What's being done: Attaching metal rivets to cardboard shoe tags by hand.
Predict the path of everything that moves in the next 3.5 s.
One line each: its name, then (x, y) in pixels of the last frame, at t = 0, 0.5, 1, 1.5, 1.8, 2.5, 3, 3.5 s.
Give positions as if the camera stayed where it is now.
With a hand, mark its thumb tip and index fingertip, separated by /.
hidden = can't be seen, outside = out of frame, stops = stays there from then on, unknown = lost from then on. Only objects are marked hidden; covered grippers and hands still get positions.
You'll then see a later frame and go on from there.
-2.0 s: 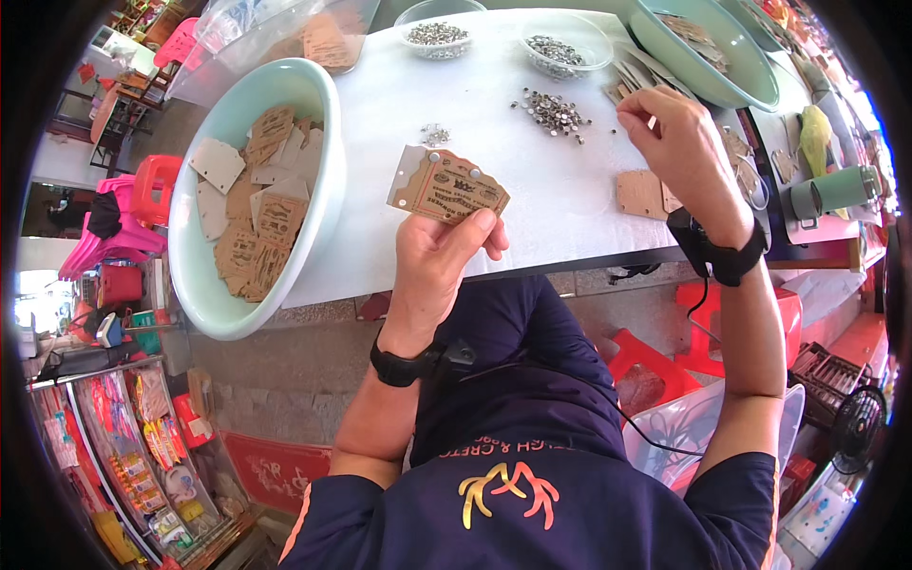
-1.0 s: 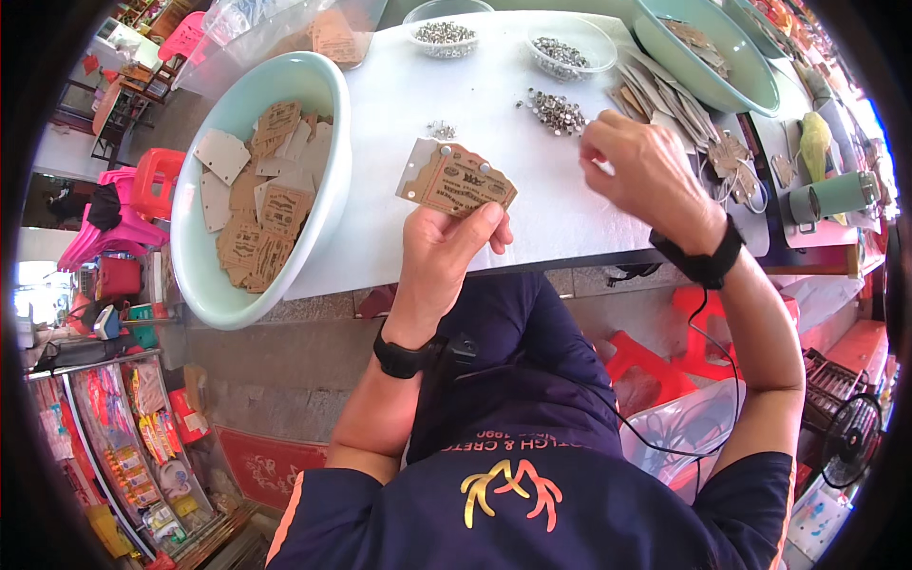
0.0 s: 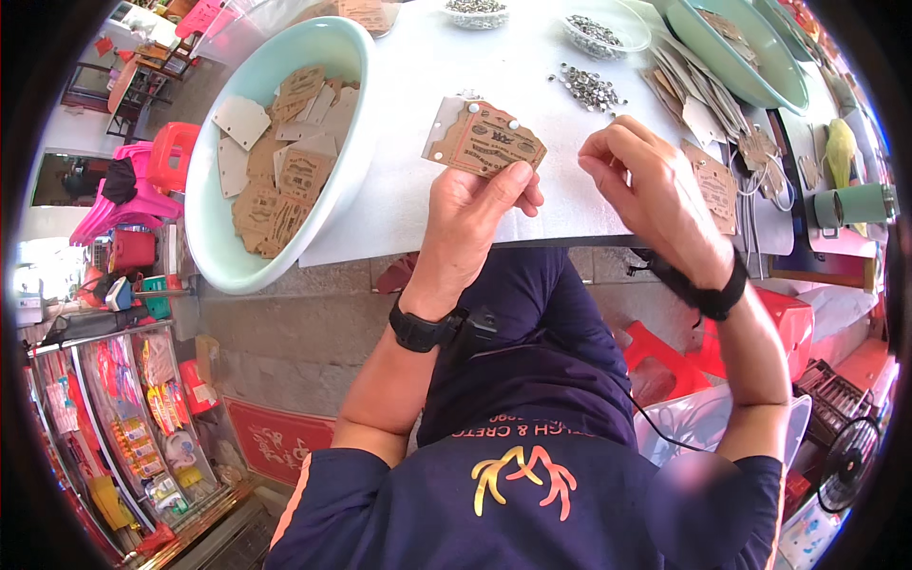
riveted brown tag with white backing: (483, 140) (489, 143) (494, 146) (497, 150) (497, 151) (501, 159) stops
left hand: (521, 166)/(533, 158) (530, 167)/(538, 162) (535, 175)/(544, 165) (534, 177)/(543, 166) stops
right hand: (596, 168)/(601, 163) (553, 178)/(555, 170) (555, 175)/(559, 174) (552, 177)/(558, 178) (554, 177)/(557, 177) (551, 183)/(562, 177) (556, 178)/(560, 178) (555, 179)/(549, 168)

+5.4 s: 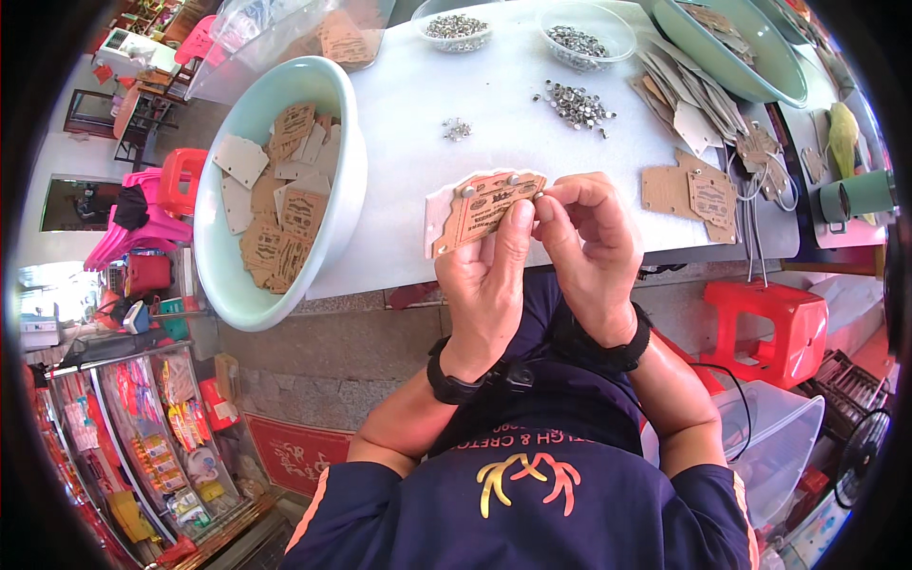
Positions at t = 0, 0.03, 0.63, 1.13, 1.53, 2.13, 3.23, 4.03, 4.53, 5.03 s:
riveted brown tag with white backing: (482, 208) (482, 207) (497, 211) (498, 197) (499, 193) (511, 192) (497, 178) (490, 211) (711, 14) hidden
left hand: (521, 209)/(526, 188) (523, 210)/(528, 188) (537, 207)/(543, 185) (539, 202)/(542, 177) (540, 207)/(540, 179) (551, 212)/(555, 186) (548, 230)/(556, 242) (542, 264)/(552, 281) (550, 220)/(544, 231) (540, 196)/(536, 212)
right hand: (537, 206)/(549, 200) (537, 206)/(550, 200) (550, 204)/(567, 193) (553, 203)/(559, 190) (559, 211)/(568, 200) (564, 214)/(561, 210) (566, 207)/(550, 218) (572, 244)/(553, 251) (750, 78)/(722, 65) (628, 190)/(613, 185)

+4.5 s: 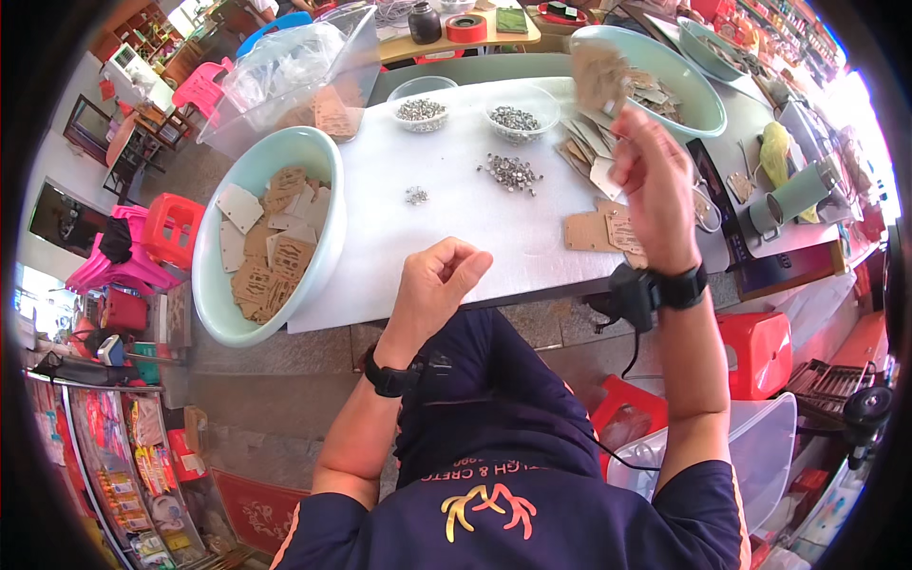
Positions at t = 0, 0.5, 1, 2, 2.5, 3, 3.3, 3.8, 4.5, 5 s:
brown printed cardboard tag: (623, 229) (623, 229) (623, 229) (623, 229) (628, 231) (623, 239) (623, 247) (636, 245) (476, 230) (476, 233)
left hand: (485, 260)/(483, 271) (478, 244)/(477, 258) (458, 235)/(473, 242) (477, 249)/(483, 255) (476, 259)/(481, 263) (475, 258)/(478, 261) (475, 255)/(477, 259) (484, 247)/(485, 252) (470, 228)/(479, 235) (466, 229)/(471, 240)
right hand: (632, 121)/(613, 117) (544, 230)/(534, 229) (543, 229)/(532, 237) (555, 227)/(547, 224) (639, 249)/(646, 222) (634, 266)/(632, 239) (631, 269)/(628, 238) (648, 238)/(652, 231) (591, 237)/(591, 231) (619, 220)/(617, 216)

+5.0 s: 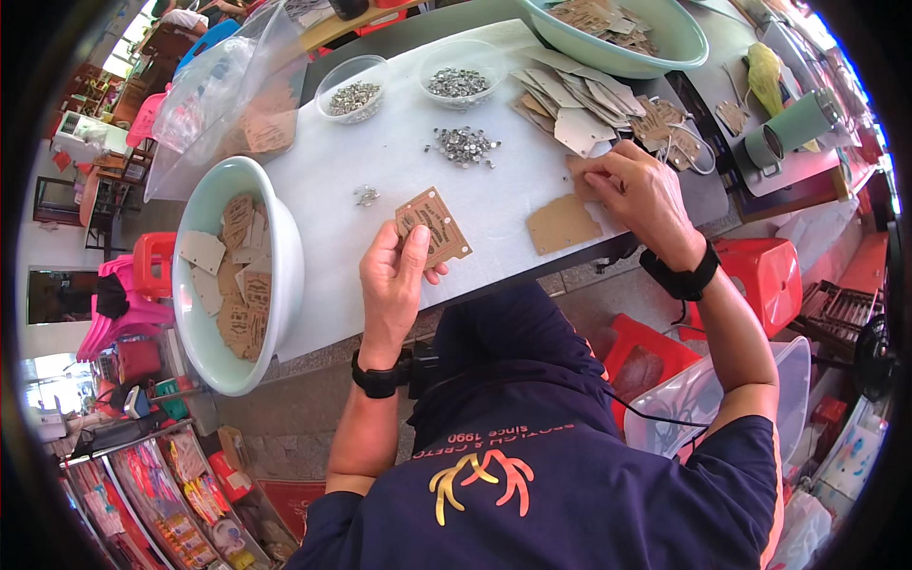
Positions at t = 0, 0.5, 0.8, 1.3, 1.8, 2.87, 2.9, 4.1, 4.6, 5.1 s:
brown printed cardboard tag: (433, 229) (426, 230) (427, 228) (428, 230) (417, 243) (411, 235) stops
small metal rivet: hidden (564, 177) (556, 173) (537, 165) (519, 160) (470, 213) (469, 214) (467, 220) (465, 236) hidden
left hand: (422, 227)/(432, 235) (415, 229)/(427, 233) (417, 231)/(428, 234) (418, 229)/(430, 232) (410, 236)/(392, 204) (458, 228)/(458, 205) (457, 229)/(456, 206) (460, 228)/(450, 214) (458, 248)/(452, 237) (425, 271)/(407, 254)
right hand: (598, 178)/(595, 173) (594, 180)/(596, 178) (574, 179)/(580, 177) (546, 161)/(534, 178) (529, 153)/(518, 178) (483, 206)/(471, 224) (483, 206)/(471, 224) (485, 219)/(463, 218) (482, 240)/(478, 233) (679, 175)/(684, 168)

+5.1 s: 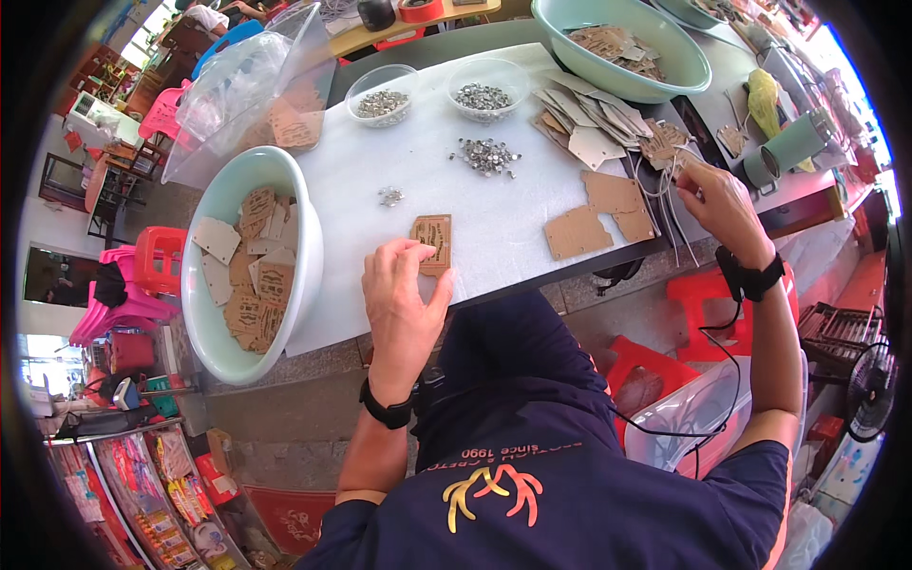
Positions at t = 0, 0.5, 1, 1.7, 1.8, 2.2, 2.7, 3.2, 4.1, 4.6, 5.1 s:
brown printed cardboard tag: (432, 244) (432, 244) (434, 243) (453, 235) (454, 233) (462, 256) (491, 203) (471, 222) (476, 245) (475, 207) (487, 217)
white backing card: (594, 147) (589, 146) (554, 185) (473, 217) (474, 217) (452, 220) (448, 230) (433, 214) (441, 243) (427, 218) (435, 225)
left hand: (445, 272)/(429, 254) (442, 275)/(421, 254) (443, 274)/(422, 245) (435, 237)/(423, 219) (441, 235)/(429, 219) (391, 223)/(435, 200) (417, 220)/(447, 187) (439, 225)/(449, 186) (451, 235)/(454, 199) (448, 232)/(436, 211) (420, 233)/(441, 209)
right hand: (683, 192)/(687, 186) (607, 169)/(603, 150) (589, 196)/(574, 178) (496, 255)/(491, 247) (491, 251)/(489, 245) (501, 262)/(503, 252) (526, 216)/(523, 215) (505, 229)/(504, 227) (495, 207)/(499, 207) (519, 197)/(507, 204) (518, 204)/(501, 214)

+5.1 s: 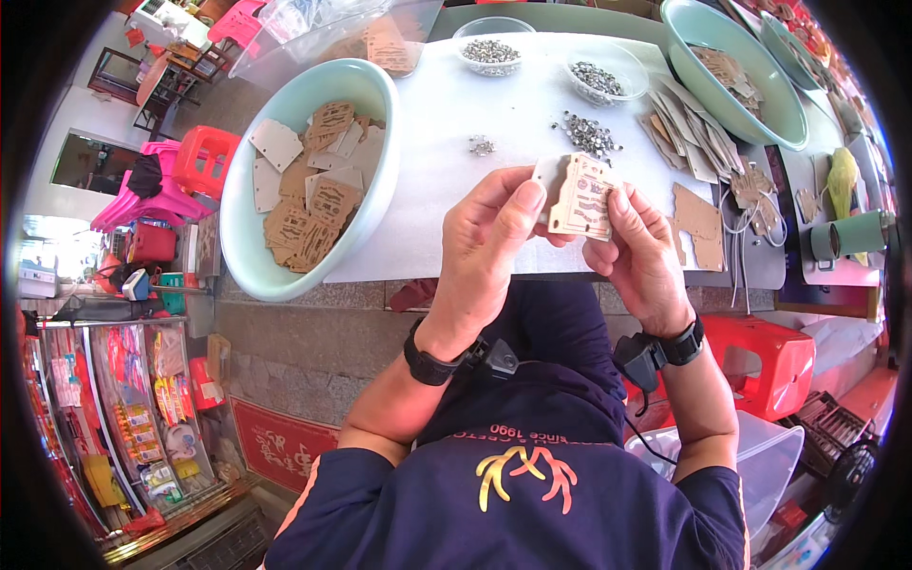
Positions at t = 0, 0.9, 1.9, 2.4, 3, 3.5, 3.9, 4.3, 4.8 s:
brown printed cardboard tag: (584, 197) (631, 217) (626, 171) (616, 180) (642, 197) (661, 197) (597, 194) (605, 197) (602, 204)
white backing card: (550, 188) (588, 206) (558, 180) (551, 180) (556, 187) (561, 197) (560, 235) (571, 239) (590, 258)
left hand: (524, 191)/(549, 174) (547, 205)/(570, 172) (513, 176)/(546, 157) (507, 174)/(544, 160) (531, 213)/(542, 196) (538, 233)/(569, 218) (542, 232)/(575, 222) (519, 198)/(547, 178) (561, 218)/(587, 208)
right hand: (621, 195)/(602, 199) (635, 200)/(594, 194) (664, 185)/(640, 176) (665, 190)/(643, 181) (676, 208)/(666, 194) (678, 208)/(666, 195) (641, 202)/(630, 197) (643, 200)/(635, 194) (636, 198)/(628, 188)

